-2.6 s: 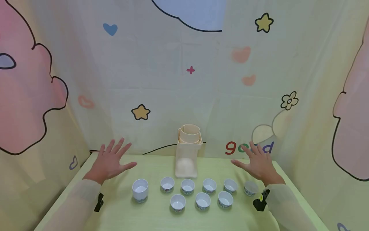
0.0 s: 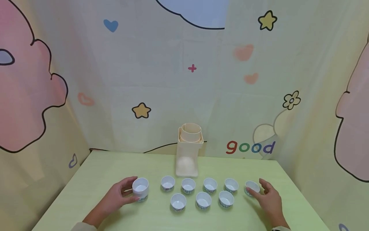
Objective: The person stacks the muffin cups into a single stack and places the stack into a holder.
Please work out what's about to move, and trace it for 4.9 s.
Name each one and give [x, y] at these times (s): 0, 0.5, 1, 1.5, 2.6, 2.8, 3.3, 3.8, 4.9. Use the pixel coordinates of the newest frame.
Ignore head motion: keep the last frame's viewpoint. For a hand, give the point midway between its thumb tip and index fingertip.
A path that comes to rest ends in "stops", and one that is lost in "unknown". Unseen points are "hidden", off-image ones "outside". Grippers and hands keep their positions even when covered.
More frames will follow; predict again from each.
white patterned muffin cup: [252, 189] [252, 188] [252, 188] [251, 188] [249, 187] [247, 186] [242, 186] [238, 185] [212, 180]
right hand: [251, 179] [249, 181] [249, 181] [249, 182] [245, 180] [244, 180] [239, 179] [235, 178] [211, 173]

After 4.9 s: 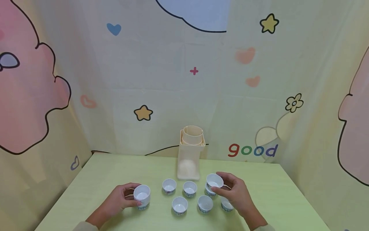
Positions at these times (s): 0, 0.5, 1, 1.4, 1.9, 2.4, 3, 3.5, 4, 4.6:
white patterned muffin cup: [214, 183] [204, 183] [190, 187] [180, 189] [168, 191] [162, 189] [156, 187] [152, 186] [146, 186] [143, 188]
right hand: [213, 176] [204, 177] [191, 180] [182, 183] [170, 185] [165, 183] [161, 180] [156, 179] [151, 179] [148, 180]

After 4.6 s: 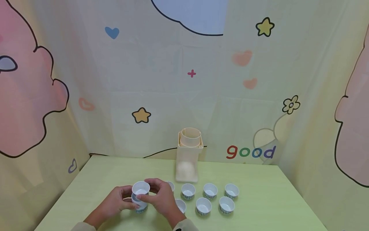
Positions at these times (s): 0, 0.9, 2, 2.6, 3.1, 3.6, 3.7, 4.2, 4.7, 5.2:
right hand: [146, 183] [145, 186] [145, 189] [147, 189] [154, 187] [168, 187] [172, 187] [197, 189] [213, 191] [225, 193]

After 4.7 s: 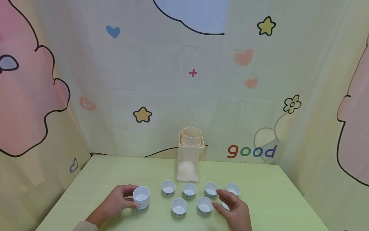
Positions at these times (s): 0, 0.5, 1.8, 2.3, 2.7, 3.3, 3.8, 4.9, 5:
white patterned muffin cup: [225, 205] [225, 205] [227, 204] [227, 204] [228, 204] [228, 204] [228, 204] [218, 203] [216, 203]
right hand: [214, 191] [226, 192] [226, 196] [226, 196] [226, 196] [226, 196] [225, 195] [215, 194] [213, 195]

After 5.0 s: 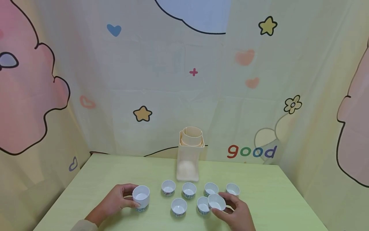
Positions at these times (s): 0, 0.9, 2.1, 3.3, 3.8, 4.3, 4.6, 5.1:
white patterned muffin cup: [216, 203] [202, 201] [184, 198] [167, 191] [160, 188] [154, 187] [150, 186] [147, 187]
right hand: [213, 195] [201, 193] [185, 190] [169, 185] [163, 182] [158, 180] [155, 180] [151, 180]

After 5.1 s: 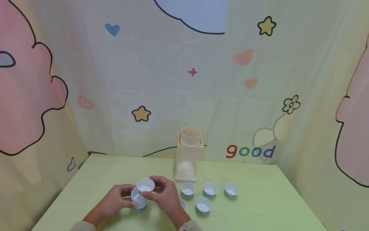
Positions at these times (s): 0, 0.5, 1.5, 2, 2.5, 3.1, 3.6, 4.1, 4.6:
white patterned muffin cup: [145, 187] [142, 188] [140, 192] stops
right hand: [150, 180] [148, 181] [146, 184] [146, 186] [145, 187] [147, 187] [151, 187] [165, 187] [185, 186]

